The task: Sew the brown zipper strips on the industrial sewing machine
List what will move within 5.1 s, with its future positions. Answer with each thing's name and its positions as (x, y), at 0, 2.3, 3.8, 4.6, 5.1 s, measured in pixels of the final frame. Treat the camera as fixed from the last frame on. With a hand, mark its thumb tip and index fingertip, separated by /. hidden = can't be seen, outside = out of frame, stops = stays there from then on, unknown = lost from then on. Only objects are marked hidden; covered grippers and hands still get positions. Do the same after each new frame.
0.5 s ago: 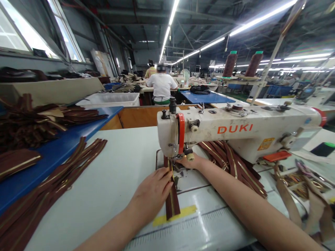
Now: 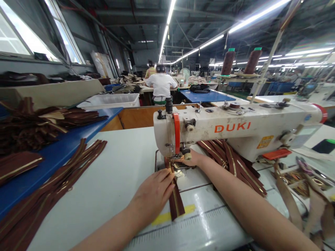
brown zipper strip with gold teeth: (174, 188) (173, 185) (173, 180) stops
left hand: (174, 182)/(177, 176) (173, 183)/(176, 174) (174, 193)/(175, 177) (177, 222)/(185, 214) (175, 227)/(185, 217)

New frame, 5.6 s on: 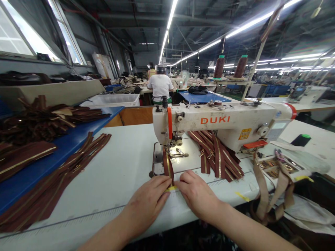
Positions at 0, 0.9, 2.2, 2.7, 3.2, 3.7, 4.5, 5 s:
brown zipper strip with gold teeth: (167, 162) (168, 162) (167, 161) (167, 161) (166, 154) (166, 153) (166, 152) (165, 150)
left hand: (167, 192)/(174, 183) (168, 194)/(176, 188) (168, 192)/(177, 184) (168, 190)/(176, 184) (169, 174)/(174, 171) (168, 173)/(173, 169) (165, 169)/(168, 163) (164, 161)/(167, 156)
right hand: (179, 188)/(174, 188) (178, 190)/(175, 190) (171, 168)/(172, 170) (171, 169)/(173, 172) (171, 162)/(172, 164) (173, 168)/(172, 169) (173, 166)/(171, 166) (173, 163)/(171, 164)

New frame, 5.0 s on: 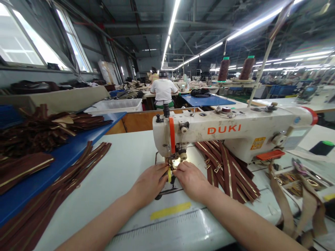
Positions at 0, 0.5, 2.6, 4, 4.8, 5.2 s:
brown zipper strip with gold teeth: (168, 162) (167, 162) (91, 225) (103, 218) stops
left hand: (167, 175)/(171, 168) (167, 174)/(171, 168) (123, 218)/(149, 200) (157, 188)/(165, 191) (156, 193)/(169, 187) (157, 193)/(168, 187)
right hand: (176, 177)/(175, 177) (177, 176)/(177, 179) (149, 184)/(155, 188) (172, 181)/(170, 185) stops

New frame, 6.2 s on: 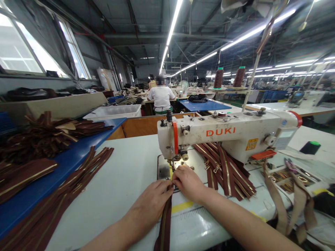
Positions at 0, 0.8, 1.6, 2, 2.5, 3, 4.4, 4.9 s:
brown zipper strip with gold teeth: (165, 224) (170, 214) (175, 210) (175, 209) (175, 207) (175, 206) (179, 204) (178, 200)
left hand: (166, 197)/(176, 191) (164, 194)/(176, 186) (171, 183)/(178, 177) (171, 180)/(178, 175) (169, 181)/(176, 177) (169, 181)/(177, 177) (184, 225)/(189, 214) (184, 221)/(190, 219)
right hand: (174, 180)/(173, 182) (178, 190)/(175, 194) (178, 186)/(178, 189) (177, 182)/(178, 185) (178, 183)/(177, 184) (177, 182)/(177, 185) (187, 203)/(184, 210) (184, 205)/(183, 209)

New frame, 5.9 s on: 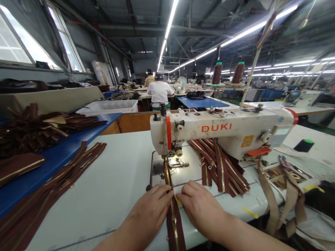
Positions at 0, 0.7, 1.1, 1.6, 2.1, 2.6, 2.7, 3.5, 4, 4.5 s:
brown zipper strip with gold teeth: (173, 207) (173, 212) (173, 213) (173, 209) (172, 204) (170, 196) (170, 195) (165, 198) (147, 199) (7, 194)
left hand: (166, 202)/(178, 197) (168, 201)/(178, 198) (168, 201)/(177, 197) (168, 203)/(177, 196) (167, 199)/(176, 192) (167, 183)/(172, 175) (166, 181)/(170, 174) (168, 180)/(170, 173) (133, 237)/(150, 214) (43, 155)/(41, 150)
right hand: (181, 203)/(177, 203) (182, 203)/(176, 204) (178, 211)/(176, 207) (179, 212)/(178, 209) (176, 205)/(177, 204) (173, 183)/(173, 182) (174, 179)/(173, 179) (175, 175)/(173, 176) (177, 177)/(171, 180) (177, 177)/(171, 183)

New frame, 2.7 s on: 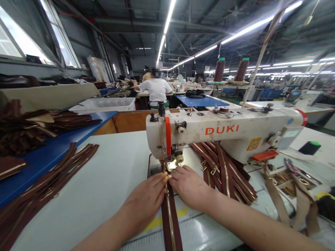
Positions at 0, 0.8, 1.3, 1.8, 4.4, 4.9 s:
brown zipper strip with gold teeth: (169, 206) (164, 209) (143, 212) outside hidden hidden
left hand: (164, 189)/(169, 180) (167, 188)/(169, 179) outside/(146, 231) (12, 163)/(11, 156) unknown

